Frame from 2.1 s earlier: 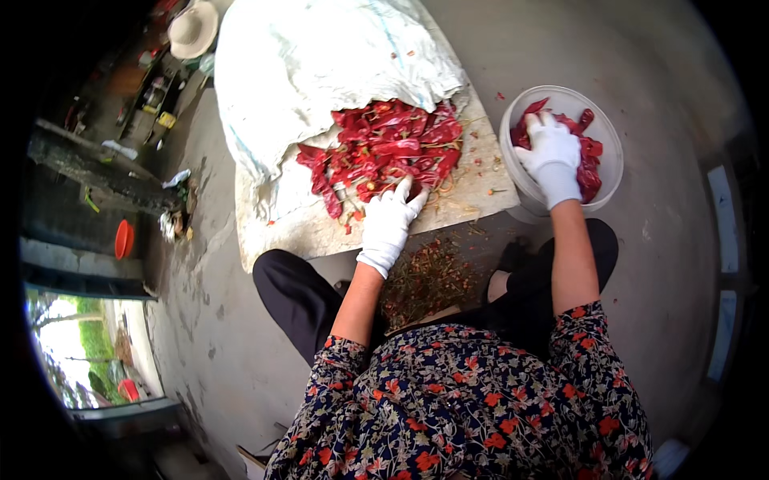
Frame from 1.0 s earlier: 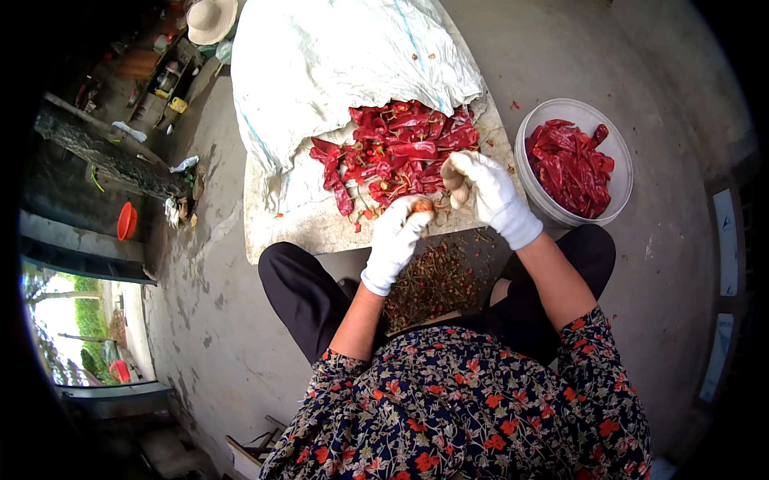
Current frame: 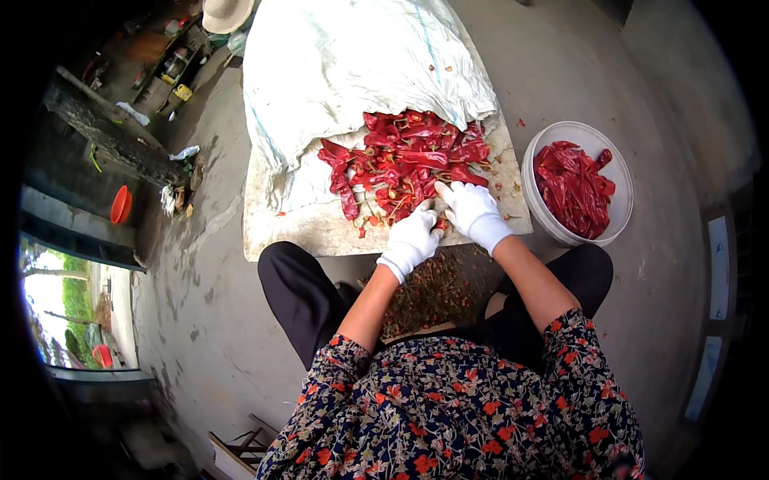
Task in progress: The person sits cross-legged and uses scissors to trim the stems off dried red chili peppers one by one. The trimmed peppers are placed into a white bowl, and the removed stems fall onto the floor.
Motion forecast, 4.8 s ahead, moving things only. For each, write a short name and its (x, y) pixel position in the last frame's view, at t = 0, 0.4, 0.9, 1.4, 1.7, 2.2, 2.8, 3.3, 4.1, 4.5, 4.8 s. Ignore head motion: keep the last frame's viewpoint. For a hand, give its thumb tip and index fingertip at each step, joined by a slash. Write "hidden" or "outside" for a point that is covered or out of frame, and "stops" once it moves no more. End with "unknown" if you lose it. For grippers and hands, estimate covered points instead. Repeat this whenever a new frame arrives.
orange-handled scissors: hidden (453, 213) (470, 191) (447, 216) (448, 216) (441, 225) (496, 178) (454, 221) (453, 221) (448, 226) (446, 228)
small orange-red chili pepper: (435, 214) (429, 208) (404, 189) (414, 197) (419, 200) (411, 208) hidden hidden hidden hidden hidden
short dried red chili pepper: hidden hidden hidden hidden hidden hidden hidden (386, 206) (376, 217) (381, 220) (394, 225)
left hand: (442, 231)/(435, 223) (433, 215)/(426, 203) (411, 192)/(411, 188) (413, 207)/(415, 195) (417, 212)/(418, 201) (412, 215)/(409, 209) (394, 234)/(399, 213) (379, 208)/(391, 194) (401, 219)/(389, 199) (405, 219)/(383, 186) (418, 226)/(393, 185)
right hand: (446, 205)/(440, 186) (471, 208)/(450, 180) (477, 210)/(467, 177) (438, 223)/(443, 195) (443, 222)/(446, 202) (437, 230)/(445, 221) (475, 178)/(473, 174) (442, 223)/(454, 215) (458, 229)/(458, 216) (452, 235)/(453, 219) (452, 230)/(446, 214)

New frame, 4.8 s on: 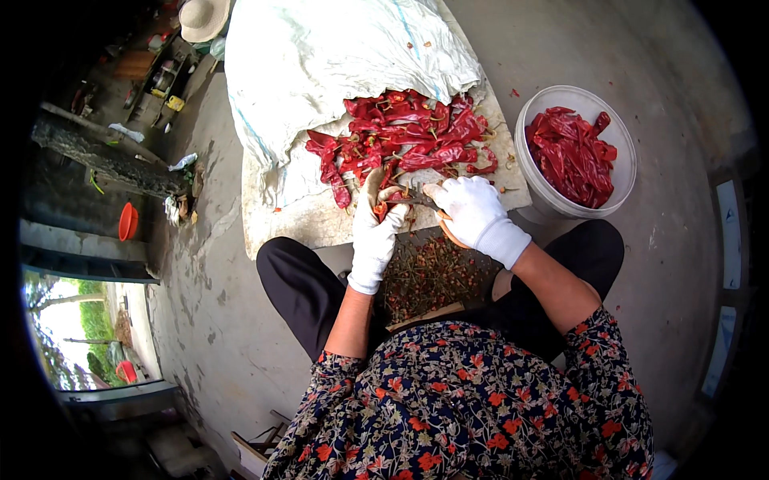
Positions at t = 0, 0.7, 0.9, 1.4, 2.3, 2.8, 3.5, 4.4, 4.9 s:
orange-handled scissors: (436, 208) (439, 218) (443, 217) (447, 209) (495, 151) (508, 144) (448, 195) (434, 205) (454, 178)
slim dark red chili pepper: hidden hidden hidden hidden hidden (474, 186) (382, 189) (386, 181) (372, 216)
left hand: (405, 208)/(376, 170) (411, 206)/(388, 174) (415, 208)/(392, 175) (416, 204)/(394, 169) (420, 203)/(419, 194) (473, 193)/(470, 178) (390, 193)/(368, 173) (400, 181)/(397, 169) (377, 201)/(376, 190)
right hand: (442, 209)/(435, 193) (443, 222)/(442, 207) (448, 223)/(449, 210) (447, 208)/(442, 190) (479, 148)/(490, 133) (490, 136)/(504, 131) (457, 202)/(456, 192) (420, 204)/(421, 216) (448, 185)/(453, 184)

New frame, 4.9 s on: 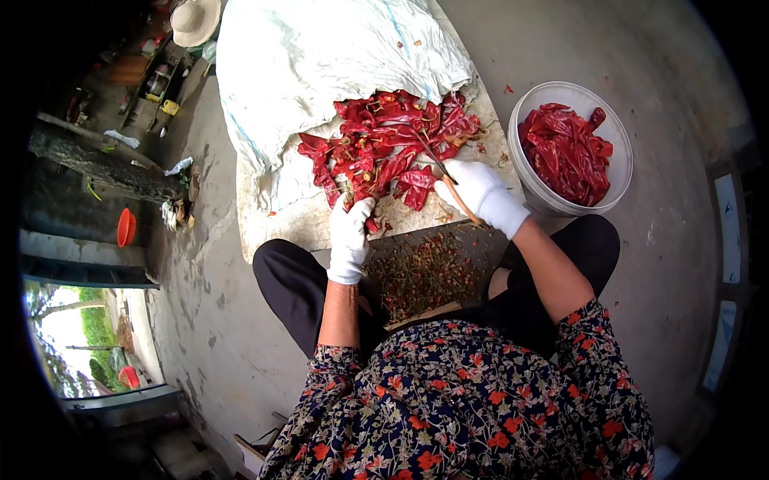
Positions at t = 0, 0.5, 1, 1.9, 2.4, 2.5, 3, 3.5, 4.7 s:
orange-handled scissors: (447, 179) (458, 177) (447, 188) (474, 157) (476, 168) (474, 166) (449, 184) (439, 191) (432, 207)
broad dried red chili pepper: (416, 185) (420, 176) (391, 180) (395, 188) (386, 178) (384, 176) (376, 167) (396, 178) (388, 203)
left hand: (370, 203)/(369, 192) (413, 203)/(423, 191) (410, 177)/(392, 168) (403, 181)/(403, 176) (426, 174)/(415, 145) (428, 175)/(422, 150) (390, 159)/(379, 155) (406, 177)/(391, 164) (394, 202)/(387, 185)
right hand: (441, 185)/(447, 184) (456, 179)/(463, 174) (454, 191)/(451, 178) (461, 153)/(447, 158) (479, 173)/(478, 155) (477, 170)/(476, 151) (462, 184)/(455, 168) (443, 192)/(443, 182) (435, 205)/(430, 189)

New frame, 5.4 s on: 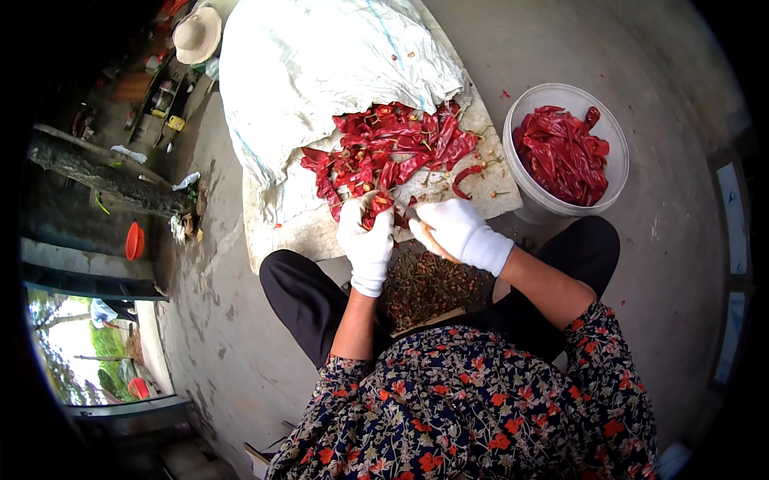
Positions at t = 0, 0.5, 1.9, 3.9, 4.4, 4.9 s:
orange-handled scissors: (425, 228) (457, 170) (430, 198) (478, 187) (493, 179) (493, 179)
broad dried red chili pepper: (379, 208) (411, 211) (410, 243) hidden hidden hidden
pointed dried red chili pepper: hidden hidden hidden (411, 176) (421, 184) (427, 191)
left hand: (382, 209)/(376, 197) (413, 222)/(403, 210) (384, 202)/(402, 208) (408, 170)/(407, 167) (423, 196)/(423, 180) (413, 189)/(415, 187)
right hand: (416, 220)/(428, 219) (446, 175)/(453, 168) (434, 195)/(414, 173) (492, 179)/(495, 178) (422, 192)/(421, 174) (438, 192)/(439, 189)

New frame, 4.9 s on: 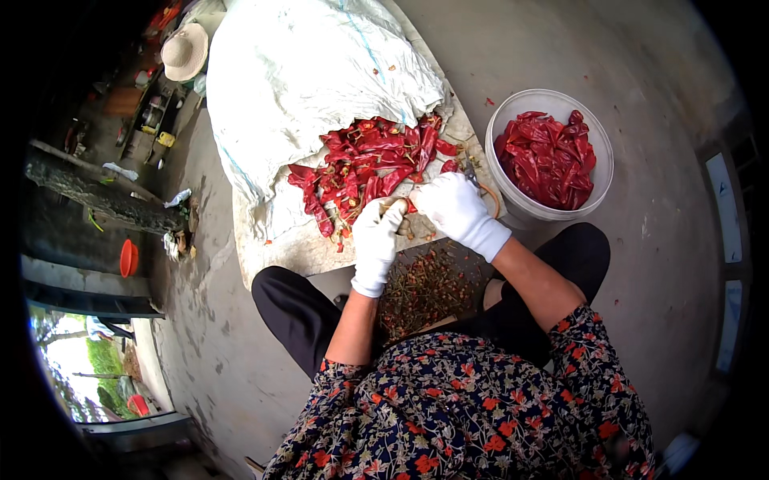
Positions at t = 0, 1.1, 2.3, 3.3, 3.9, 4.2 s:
pointed dried red chili pepper: (411, 204) (430, 182) (516, 126) hidden (456, 184) hidden
curved dried red chili pepper: hidden (417, 212) (498, 167) hidden hidden hidden
stubby red chili pepper: (451, 167) hidden (448, 169) hidden (430, 180) (403, 185)
left hand: (396, 203)/(398, 200) (414, 199)/(417, 199) (451, 179)/(438, 160) (414, 190)/(409, 183) (437, 187)/(431, 166) (407, 190)/(405, 174)
right hand: (421, 205)/(422, 202) (417, 187)/(423, 180) (499, 117)/(498, 104) (423, 198)/(431, 192) (440, 186)/(442, 168) (489, 134)/(498, 115)

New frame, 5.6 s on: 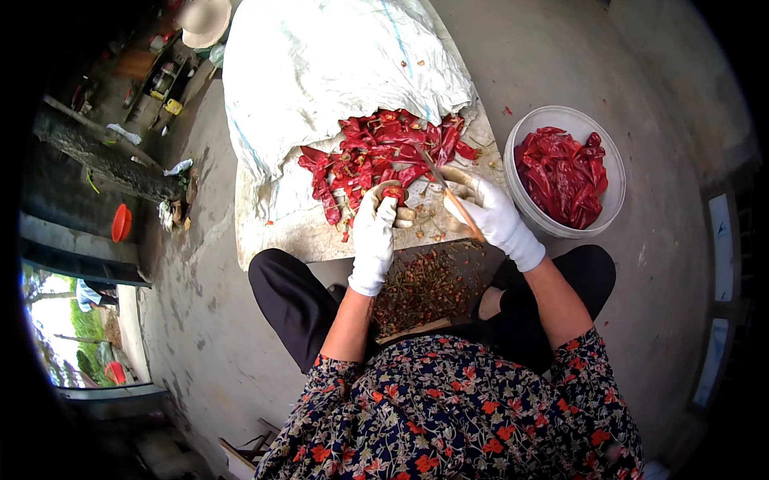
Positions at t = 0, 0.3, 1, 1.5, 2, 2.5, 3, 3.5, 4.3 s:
orange-handled scissors: (448, 192) (488, 173) (439, 218) (435, 221) (483, 207) (474, 187) (502, 195) stops
stubby red chili pepper: (393, 193) (399, 195) (401, 198) (401, 197) (433, 184) (436, 189) (439, 194) (443, 201) hidden
left hand: (390, 196)/(394, 184) (394, 197)/(400, 185) (399, 207)/(403, 190) (398, 204)/(397, 189) (449, 183)/(444, 170) (456, 166)/(450, 155) (435, 197)/(431, 180) (454, 216)/(447, 201) (419, 172)/(406, 158)
right hand: (446, 201)/(444, 174) (479, 180)/(469, 166) (430, 228)/(436, 199) (425, 226)/(439, 213) (484, 217)/(491, 222) (476, 193)/(483, 185) (441, 189)/(445, 181) (472, 164)/(465, 165) (435, 187)/(440, 174)

